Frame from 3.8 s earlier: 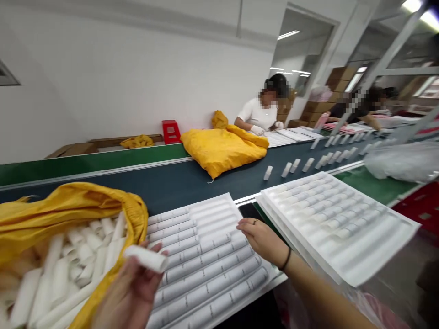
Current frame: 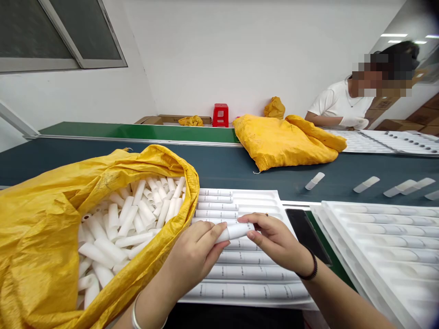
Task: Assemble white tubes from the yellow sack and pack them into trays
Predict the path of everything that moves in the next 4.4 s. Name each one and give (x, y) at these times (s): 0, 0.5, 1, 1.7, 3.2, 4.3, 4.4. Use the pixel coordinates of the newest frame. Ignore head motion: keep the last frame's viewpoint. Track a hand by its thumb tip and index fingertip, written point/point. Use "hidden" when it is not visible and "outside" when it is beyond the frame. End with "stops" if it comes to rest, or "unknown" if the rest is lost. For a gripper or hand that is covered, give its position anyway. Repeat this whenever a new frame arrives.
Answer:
plain white tube: (221, 235) (239, 197) hidden hidden hidden hidden hidden
printed white tube sleeve: (239, 230) (251, 191) (287, 175) (294, 182) stops
plain white tube: hidden hidden hidden (174, 227) (211, 234) stops
printed white tube sleeve: hidden hidden hidden (235, 202) (241, 222) (235, 226) (237, 227)
left hand: (223, 243)/(230, 224) (194, 223)/(195, 205) (147, 231)/(150, 228) (173, 216)/(177, 205) (221, 240)/(225, 223) (224, 237)/(228, 231) (226, 239)/(228, 226)
right hand: (248, 233)/(239, 222) (255, 197)/(250, 191) (279, 185)/(282, 185) (238, 206)/(236, 202) (243, 228)/(234, 218) (239, 229)/(229, 220) (240, 230)/(230, 220)

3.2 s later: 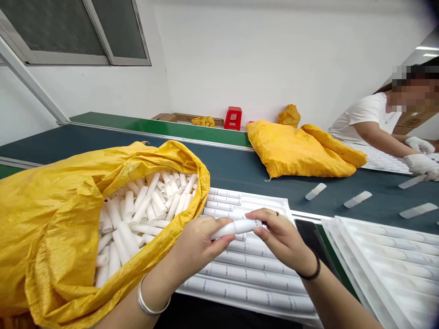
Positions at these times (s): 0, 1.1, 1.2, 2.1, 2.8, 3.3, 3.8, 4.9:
printed white tube sleeve: (247, 225) (241, 228) (242, 229) (309, 195) stops
plain white tube: hidden hidden hidden hidden (195, 227) (233, 243) (241, 239) (243, 237)
printed white tube sleeve: hidden hidden hidden hidden (279, 240) (261, 240) (267, 238) (262, 236)
left hand: (232, 238)/(236, 222) (235, 235)/(238, 230) (237, 237)/(238, 226) (146, 239)/(159, 231) (200, 232)/(203, 222) (235, 253)/(242, 237) (240, 245)/(247, 233) (239, 245)/(249, 215)
right hand: (255, 229)/(247, 218) (250, 230)/(241, 219) (251, 231)/(242, 220) (294, 211)/(298, 217) (283, 249)/(278, 236) (268, 251)/(258, 236) (265, 243)/(256, 233) (257, 246)/(248, 232)

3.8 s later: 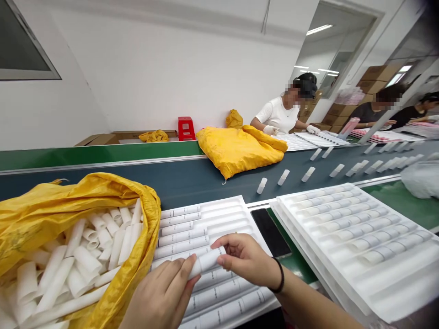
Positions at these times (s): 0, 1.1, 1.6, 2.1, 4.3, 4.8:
printed white tube sleeve: hidden hidden (249, 187) (271, 189) stops
left hand: (192, 277)/(198, 258) (194, 275)/(194, 239) (96, 295)/(111, 284) (117, 276)/(115, 264) unknown
right hand: (217, 260)/(212, 250) (212, 266)/(201, 255) (250, 190)/(252, 193) (247, 255)/(243, 259) unknown

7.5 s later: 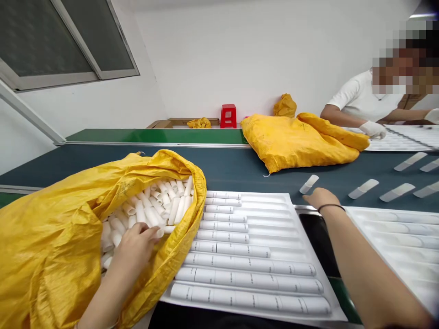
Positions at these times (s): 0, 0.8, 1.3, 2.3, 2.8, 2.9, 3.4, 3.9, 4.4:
plain white tube: (155, 228) (216, 232) (215, 249) (221, 247) hidden hidden hidden hidden hidden
printed white tube sleeve: hidden (230, 234) hidden hidden (230, 239) (266, 191) (306, 187) (333, 189) (333, 189)
plain white tube: hidden hidden hidden hidden hidden hidden (161, 229) (194, 232) (215, 242)
printed white tube sleeve: hidden hidden hidden hidden hidden hidden hidden (242, 245) (236, 238)
left hand: (159, 232)/(162, 228) (214, 234)/(211, 227) (222, 257)/(225, 241) (225, 254)/(227, 240) (221, 261)/(218, 224) (183, 233)/(188, 216) (156, 231)/(165, 223) (196, 240)/(200, 224) (219, 251)/(223, 233)
right hand: (299, 195)/(303, 198) (255, 237)/(245, 222) (250, 246)/(235, 235) (243, 236)/(236, 240) (249, 232)/(246, 225) (271, 200)/(271, 195) (290, 199)/(291, 203) (250, 247)/(245, 243) (248, 244)/(238, 232)

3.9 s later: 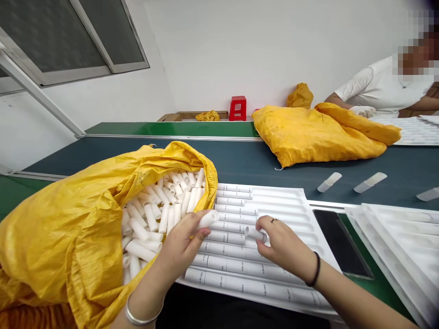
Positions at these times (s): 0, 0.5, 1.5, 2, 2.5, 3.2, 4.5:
plain white tube: (207, 220) (228, 231) (236, 243) hidden hidden hidden hidden
printed white tube sleeve: (256, 235) (254, 228) (256, 241) (323, 182) (340, 181) stops
plain white tube: hidden hidden hidden hidden (211, 221) (238, 220) (252, 235)
printed white tube sleeve: hidden hidden hidden hidden (320, 257) (273, 229) (273, 235)
left hand: (210, 228)/(212, 214) (233, 240)/(236, 223) (239, 251)/(250, 222) (168, 222)/(164, 209) (210, 227)/(205, 218) (236, 220)/(225, 211) (257, 247)/(266, 230)
right hand: (261, 239)/(256, 234) (262, 234)/(252, 222) (249, 250)/(242, 239) (315, 185)/(320, 189) (318, 255)/(314, 246) (278, 236)/(273, 221) (281, 246)/(269, 228)

